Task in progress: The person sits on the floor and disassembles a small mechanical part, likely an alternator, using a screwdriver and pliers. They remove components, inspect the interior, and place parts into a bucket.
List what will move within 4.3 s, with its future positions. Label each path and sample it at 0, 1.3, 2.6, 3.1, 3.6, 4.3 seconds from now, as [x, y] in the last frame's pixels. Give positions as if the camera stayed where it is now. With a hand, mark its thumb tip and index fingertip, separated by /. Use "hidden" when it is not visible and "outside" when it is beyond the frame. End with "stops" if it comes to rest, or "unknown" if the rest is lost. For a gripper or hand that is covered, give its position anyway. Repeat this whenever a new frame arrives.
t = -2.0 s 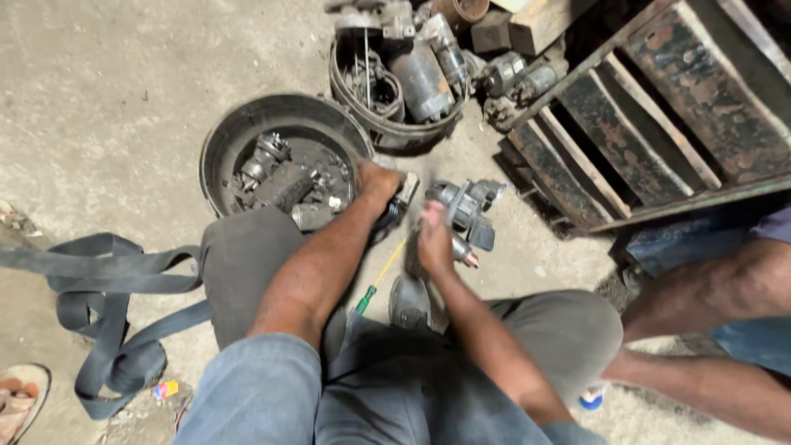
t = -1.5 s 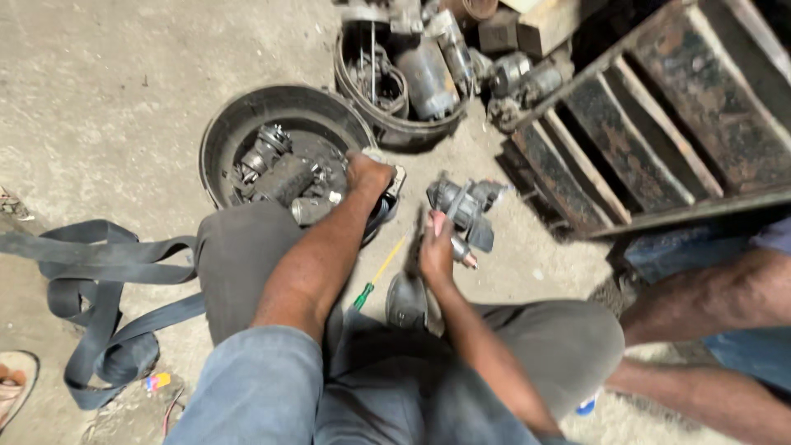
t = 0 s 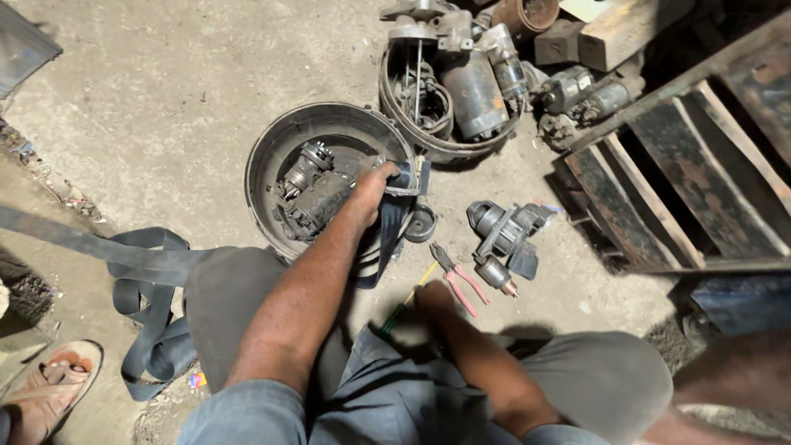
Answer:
seat belt retractor with dark strap: [402, 180] [412, 170] [374, 143] [334, 107] [226, 65] [206, 60]
screwdriver with green handle and yellow shaft: [414, 294] [461, 273] [443, 242] [443, 212] [348, 156] [316, 159]
left hand: [399, 169]/[402, 171] [398, 150]/[409, 154] [362, 135]/[363, 133] [320, 112]/[310, 90] [211, 75]/[196, 72] [199, 77]/[185, 70]
right hand: [415, 282]/[426, 289] [468, 288]/[472, 271] [456, 242]/[440, 237] [454, 204]/[437, 206] [366, 153]/[352, 154] [342, 157]/[333, 160]

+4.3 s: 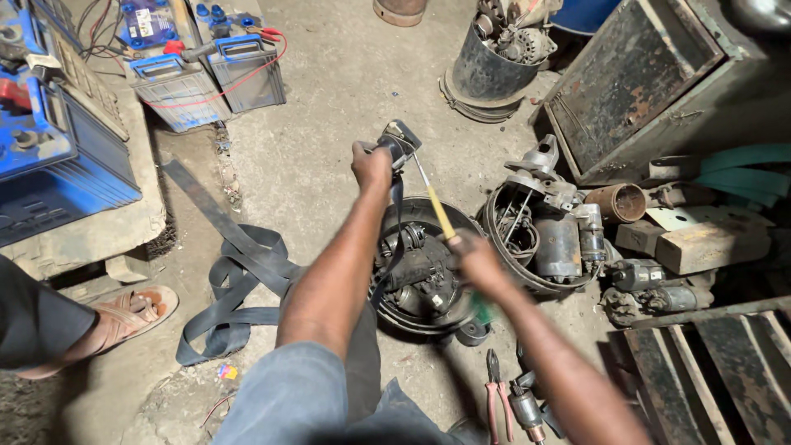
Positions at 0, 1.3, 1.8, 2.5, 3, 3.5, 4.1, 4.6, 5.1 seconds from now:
seat belt retractor with dark strap: [394, 146] [396, 146] [404, 146] [406, 149] [411, 152] [414, 153] [412, 158] [408, 151] [427, 159]
screwdriver with green handle and yellow shaft: [449, 232] [473, 230] [475, 236] [489, 237] [489, 238] [446, 253] [460, 257] [467, 266] [474, 261]
left hand: [384, 153]/[377, 146] [385, 153]/[355, 124] [396, 155]/[368, 122] [398, 156]/[372, 126] [401, 161]/[381, 127] [405, 165]/[395, 131] [408, 162]/[392, 137] [399, 164]/[388, 140] [418, 176]/[417, 149]
right hand: [452, 242]/[441, 242] [480, 236]/[471, 237] [483, 241]/[472, 244] [496, 242]/[481, 244] [499, 243]/[483, 248] [449, 257]/[434, 260] [465, 257]/[462, 251] [469, 273]/[467, 266] [474, 267]/[473, 263]

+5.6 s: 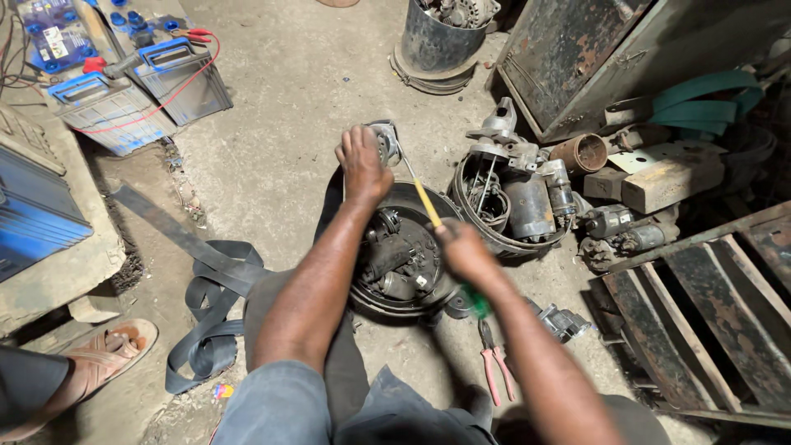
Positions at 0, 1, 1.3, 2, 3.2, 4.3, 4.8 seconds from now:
seat belt retractor with dark strap: [382, 145] [371, 144] [364, 148] [377, 153] [382, 166] [365, 154] [354, 150]
screwdriver with green handle and yellow shaft: [438, 225] [449, 253] [446, 257] [429, 251] [398, 240] [379, 234] [407, 230]
left hand: [377, 166]/[375, 137] [368, 161]/[350, 134] [365, 163]/[344, 135] [382, 154]/[366, 153] [395, 180]/[364, 168] [381, 168]/[343, 164] [364, 159]/[333, 159]
right hand: [437, 227]/[437, 225] [453, 263]/[451, 252] [450, 264]/[449, 254] [432, 263]/[437, 253] [396, 233]/[388, 226] [378, 231]/[377, 216] [406, 240]/[410, 216]

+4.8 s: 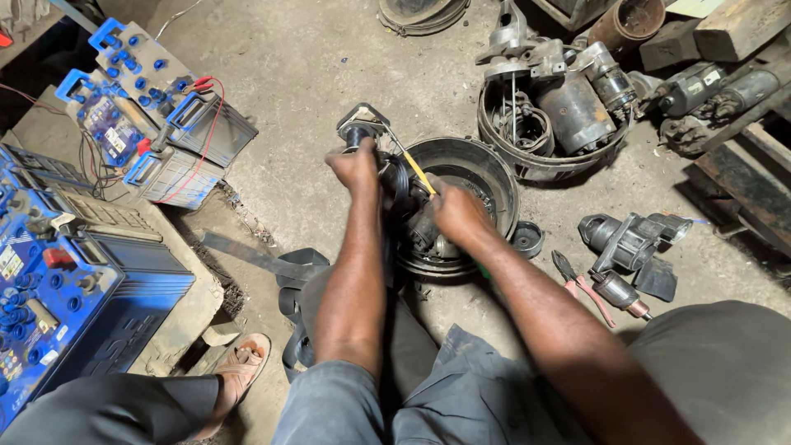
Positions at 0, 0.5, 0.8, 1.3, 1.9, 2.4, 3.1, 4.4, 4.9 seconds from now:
seat belt retractor with dark strap: [360, 131] [365, 140] [371, 147] [378, 148] [389, 140] [391, 140] [396, 145] [390, 136] [377, 137]
screwdriver with green handle and yellow shaft: [431, 192] [469, 223] [456, 223] [454, 221] [472, 202] [466, 205] [428, 222] [478, 213] [446, 219]
left hand: [371, 136]/[345, 147] [343, 139]/[360, 140] [342, 141]/[362, 142] [353, 144]/[371, 143] [373, 139]/[385, 138] [379, 143]/[390, 140] [382, 147]/[396, 141] [398, 134]/[371, 133] [381, 142]/[357, 136]
right hand: [433, 202]/[431, 176] [460, 222]/[458, 192] [453, 227]/[445, 199] [453, 229]/[447, 199] [472, 209]/[463, 185] [467, 211]/[460, 188] [426, 230]/[428, 203] [478, 223]/[475, 198] [445, 223]/[440, 203]

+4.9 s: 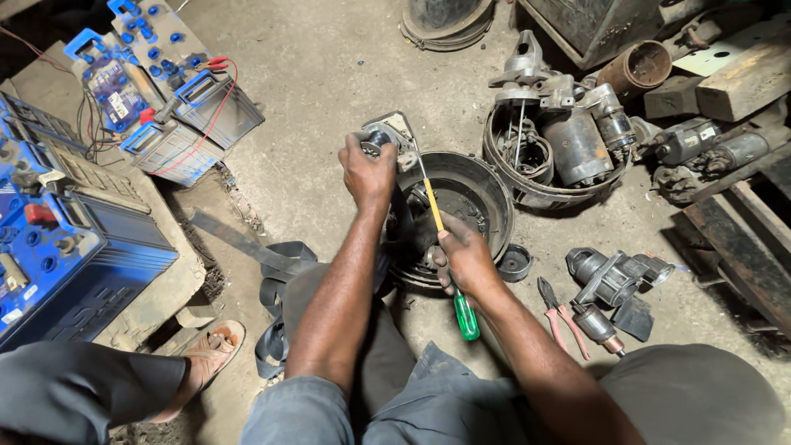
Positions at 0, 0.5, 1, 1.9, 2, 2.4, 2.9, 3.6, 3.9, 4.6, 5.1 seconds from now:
seat belt retractor with dark strap: [384, 141] [378, 133] [376, 137] [376, 124] [380, 128] [385, 137] [381, 155] [414, 223] [439, 239] [467, 272] [451, 257]
screwdriver with green handle and yellow shaft: [441, 231] [434, 215] [451, 210] [481, 238] [473, 236] [460, 244] [445, 244] [476, 241] [459, 254] [481, 262] [470, 278]
left hand: [387, 147]/[365, 137] [387, 148]/[357, 132] [383, 149]/[357, 133] [380, 143]/[350, 115] [383, 147]/[355, 117] [390, 152]/[372, 124] [400, 178]/[401, 144] [430, 226]/[390, 212] [462, 266]/[443, 249] [426, 293]/[425, 285] [462, 319]/[452, 302]
right hand: [440, 234]/[437, 214] [435, 216]/[433, 199] [453, 216]/[451, 196] [479, 246]/[472, 216] [473, 245]/[467, 215] [459, 254]/[457, 223] [451, 261]/[448, 229] [452, 257]/[465, 221] [466, 251]/[448, 233] [481, 282]/[467, 261] [468, 266]/[464, 244]

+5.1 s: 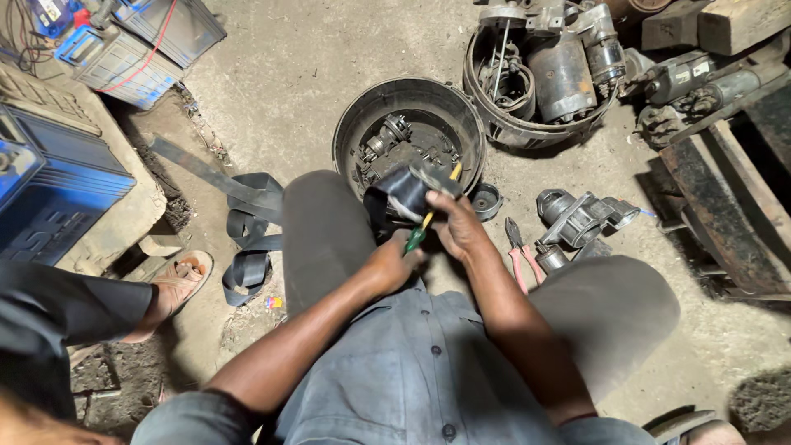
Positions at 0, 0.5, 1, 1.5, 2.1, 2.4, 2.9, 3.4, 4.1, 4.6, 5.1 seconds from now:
seat belt retractor with dark strap: [414, 190] [416, 200] [425, 191] [423, 188] [424, 186] [423, 186] [420, 184] [425, 179] [420, 164] [427, 168] [440, 174]
screwdriver with green handle and yellow shaft: [433, 213] [298, 299] [316, 237] [324, 255] [338, 254] [345, 254] [334, 246] [317, 199] [338, 183] [355, 202] [344, 220]
left hand: [421, 252]/[414, 237] [215, 351]/[230, 304] [275, 292]/[265, 263] [286, 306]/[277, 280] [300, 312]/[296, 293] [312, 314]/[311, 296] [297, 288]/[302, 289] [261, 243]/[259, 220] [328, 201]/[327, 194] [330, 240]/[327, 224] [317, 256]/[318, 240]
right hand: [430, 200]/[430, 178] [437, 190]/[430, 177] [441, 176]/[446, 157] [422, 183]/[443, 149] [425, 180]/[439, 163] [419, 185]/[433, 168] [417, 186]/[430, 164] [418, 183]/[437, 162] [408, 169]/[434, 138] [428, 181]/[437, 140] [445, 172]/[449, 144]

